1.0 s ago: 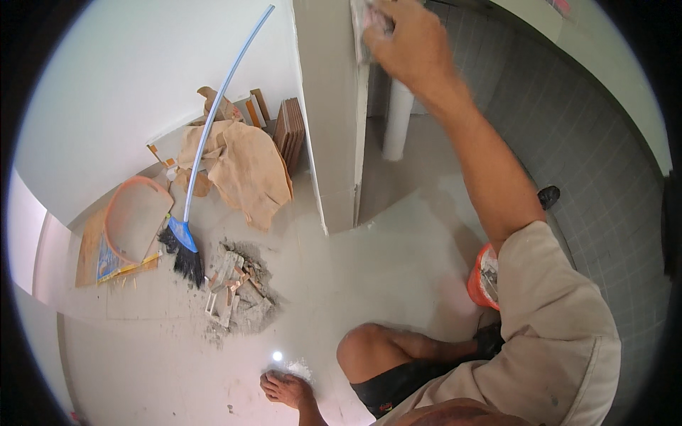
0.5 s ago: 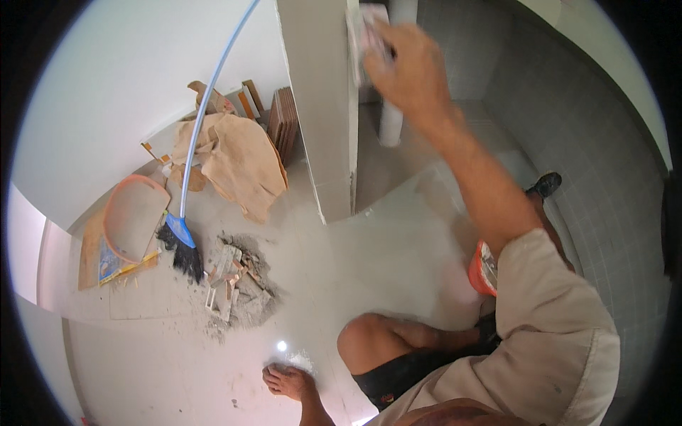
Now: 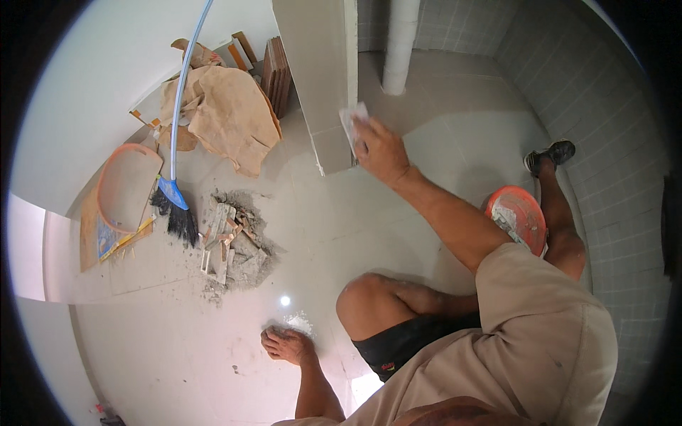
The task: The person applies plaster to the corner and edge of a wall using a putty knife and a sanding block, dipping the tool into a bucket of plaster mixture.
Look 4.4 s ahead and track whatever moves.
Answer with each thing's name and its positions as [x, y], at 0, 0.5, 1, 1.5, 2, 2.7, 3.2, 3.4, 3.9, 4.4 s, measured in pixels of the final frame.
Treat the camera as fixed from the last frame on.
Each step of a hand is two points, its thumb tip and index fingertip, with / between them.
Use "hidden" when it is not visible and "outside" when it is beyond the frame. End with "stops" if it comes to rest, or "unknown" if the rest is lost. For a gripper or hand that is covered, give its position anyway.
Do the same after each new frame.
plaster-covered hand float: [355, 128] outside outside [385, 160] [367, 166] [370, 142] [353, 134] [371, 138] [367, 143] [360, 122]
right hand: [362, 139]/[356, 118] outside outside [390, 153]/[379, 143] [379, 163]/[378, 161] [379, 147]/[376, 123] [366, 144]/[361, 124] [374, 144]/[375, 125] [370, 149]/[367, 128] [363, 136]/[361, 114]

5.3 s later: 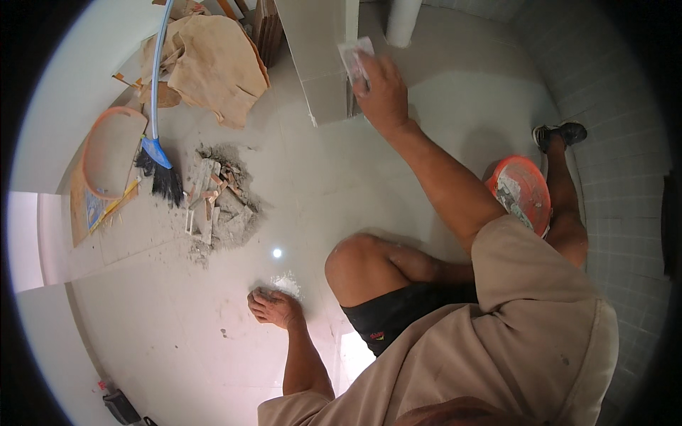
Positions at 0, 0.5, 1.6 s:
plaster-covered hand float: [358, 63] [362, 88] [533, 177]
right hand: [362, 80]/[359, 54] [366, 96]/[369, 74] [543, 175]/[545, 173]

